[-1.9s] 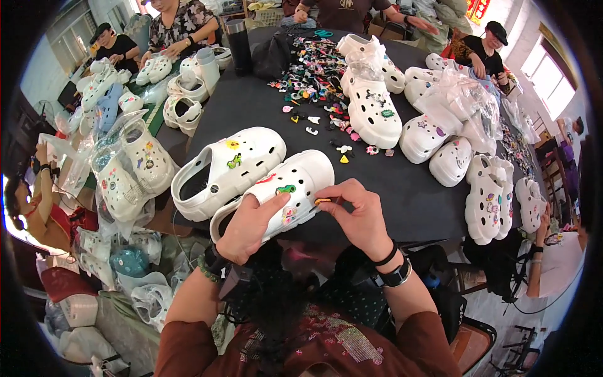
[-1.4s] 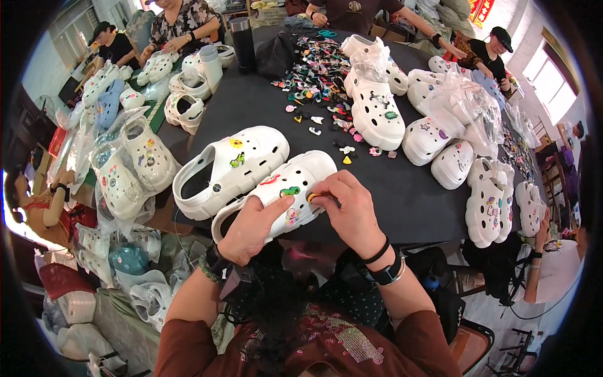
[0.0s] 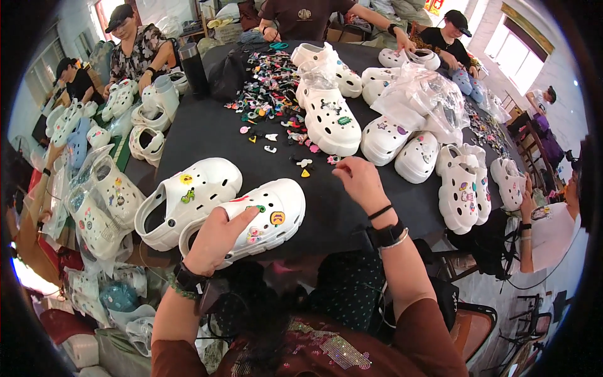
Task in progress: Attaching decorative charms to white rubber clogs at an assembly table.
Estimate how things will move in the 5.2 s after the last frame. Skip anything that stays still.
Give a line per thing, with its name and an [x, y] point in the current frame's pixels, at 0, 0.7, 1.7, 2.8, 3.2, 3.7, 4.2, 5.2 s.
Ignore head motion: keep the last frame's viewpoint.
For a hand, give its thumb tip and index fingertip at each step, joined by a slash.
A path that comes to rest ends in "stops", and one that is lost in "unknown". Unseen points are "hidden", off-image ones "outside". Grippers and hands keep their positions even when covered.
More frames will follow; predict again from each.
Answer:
white clog with green and orange charms: [254, 219] [253, 221] [245, 228] stops
white clog with yellow and green charms: [188, 200] [188, 200] [209, 177] [215, 184] [214, 184] [215, 183] [218, 181] [220, 181]
pink and white charm: [334, 159] [334, 159] [334, 159] [237, 163] [238, 167] [252, 169] [308, 158] [317, 162]
left hand: [254, 210]/[244, 216] [211, 221]/[210, 227] [193, 174]/[202, 171] [222, 176]/[220, 176] [222, 176]/[223, 178] [223, 176]/[230, 176] [219, 176]/[219, 173] [218, 174]/[224, 171]
right hand: [336, 172]/[339, 168] [341, 165]/[329, 153] [348, 180]/[345, 165] [247, 163]/[250, 157] [245, 170]/[246, 165] [265, 176]/[259, 173] [308, 160]/[308, 155] [356, 161]/[362, 161]

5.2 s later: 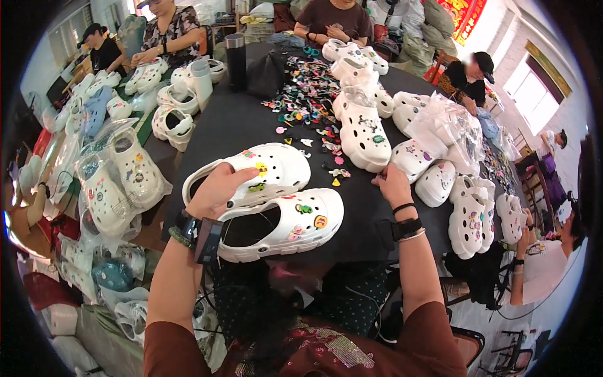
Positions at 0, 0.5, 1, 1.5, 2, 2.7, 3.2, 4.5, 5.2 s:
white clog with yellow and green charms: [254, 176] [253, 177] [251, 178] [247, 179] [247, 180] [249, 172] [242, 180] hidden hidden
small round pink charm: [379, 178] [376, 178] [281, 169] [275, 169] [275, 173] [267, 156] [267, 156] hidden hidden
left hand: [254, 169]/[257, 167] [258, 171]/[262, 169] [260, 172]/[262, 172] [258, 177]/[263, 174] [258, 180]/[263, 176] [242, 198]/[224, 179] [244, 216]/[224, 196] [122, 105]/[121, 106] [234, 208]/[229, 185]
right hand: [378, 178]/[383, 179] [373, 179]/[379, 178] [287, 172]/[285, 168] [280, 172]/[282, 154] [276, 177]/[274, 140] [342, 185]/[345, 171] [354, 208]/[353, 201] [349, 218]/[349, 208] [471, 194]/[476, 187]

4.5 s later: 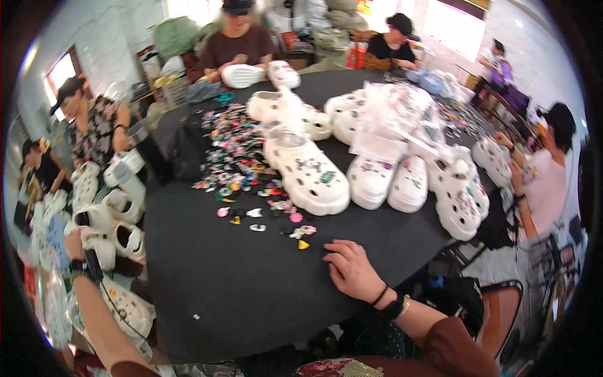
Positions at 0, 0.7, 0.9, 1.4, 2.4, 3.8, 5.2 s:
white clog with teal heart charm: [454, 198] [454, 198] [449, 199] [441, 199] [271, 300] [265, 284] [279, 274]
white clog with red and blue charms: [475, 188] [475, 188] [471, 184] [453, 168] [253, 234] [228, 255] [228, 255]
crumpled clear plastic bag: [399, 118] [399, 118] [399, 118] [399, 118] [399, 118] [458, 104] [446, 146]
left hand: [79, 231]/[79, 231] [220, 306]/[205, 289] [214, 303]/[200, 288] [219, 303]/[207, 292] [185, 319]/[175, 303] [176, 315]/[172, 300] [258, 334]/[250, 323]
right hand: [334, 268]/[329, 259] [450, 177]/[452, 166] [455, 179]/[464, 153] [449, 162]/[454, 147] [245, 296]/[223, 295] [478, 112]/[479, 103] [322, 286]/[322, 239]

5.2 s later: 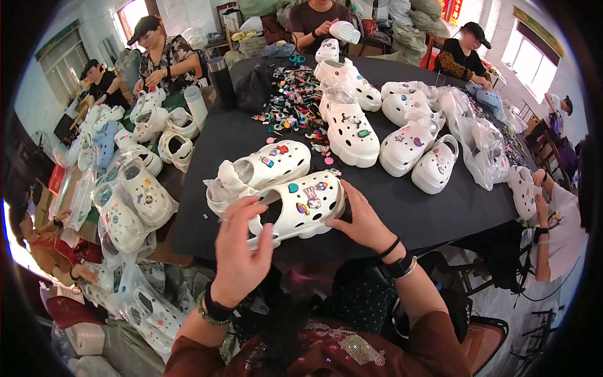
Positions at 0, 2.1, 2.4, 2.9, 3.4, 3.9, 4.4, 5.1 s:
white clog with teal heart charm: [297, 207] [286, 217] [283, 218] [283, 219] [282, 219] [287, 220] stops
hot-air balloon charm: [321, 186] [321, 186] [321, 186] [321, 186] [321, 186] [321, 186] [321, 186] [311, 195]
pink striped charm: [312, 197] [302, 205] [301, 208] [301, 204] stops
left hand: [259, 224]/[257, 209] [289, 215]/[297, 207] [289, 215]/[297, 205] [290, 215]/[298, 205] [289, 214]/[297, 206] [290, 218]/[295, 206] [293, 216]/[302, 207] [291, 216]/[299, 204]
right hand: [329, 223]/[343, 181] [312, 220]/[308, 216] [301, 233]/[306, 208] [302, 225]/[306, 208] [304, 220]/[309, 215] [345, 166]/[343, 182] [335, 184]/[343, 166] [314, 199]/[312, 192]

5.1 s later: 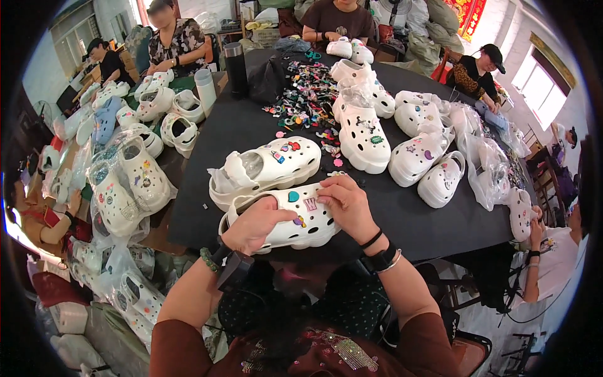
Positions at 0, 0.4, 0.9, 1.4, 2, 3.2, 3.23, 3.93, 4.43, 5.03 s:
white clog with teal heart charm: [290, 217] [286, 216] [291, 216] [291, 214] [253, 206] [260, 207] stops
white clog with red and blue charms: [268, 169] [268, 169] [268, 169] [268, 169] [268, 169] [268, 152] stops
hot-air balloon charm: [320, 196] [318, 187] [324, 170] hidden hidden hidden hidden hidden hidden hidden
left hand: [297, 215]/[306, 204] [296, 212]/[304, 199] [298, 214]/[305, 201] [290, 199]/[291, 207] [239, 185]/[231, 179] [243, 165]/[240, 150] [243, 165]/[240, 150] [245, 164]/[241, 154] stops
right hand: [321, 200]/[320, 193] [321, 188]/[322, 190] [326, 166]/[327, 170] [348, 167]/[354, 155] [274, 228]/[284, 183] [292, 137]/[292, 135] [293, 136]/[294, 135] [296, 131]/[299, 133] [293, 151]/[296, 136] [292, 142]/[293, 138]

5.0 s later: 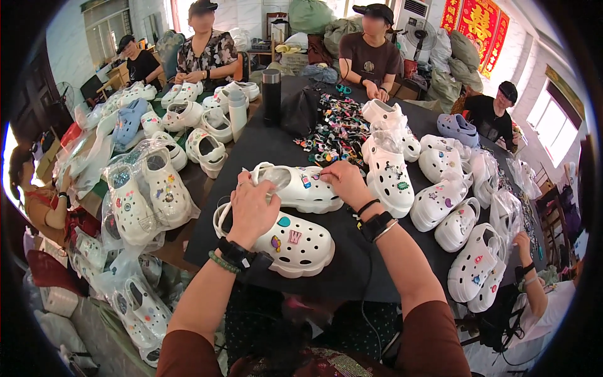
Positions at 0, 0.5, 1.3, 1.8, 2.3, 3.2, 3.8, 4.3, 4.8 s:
right hand: [322, 180]/[323, 176] [326, 172]/[331, 172] [322, 182]/[325, 171] [318, 184]/[321, 177] [319, 176]/[322, 175] [323, 180]/[324, 180] [320, 169]/[323, 169] [336, 187]/[344, 165] [338, 211]/[348, 184]

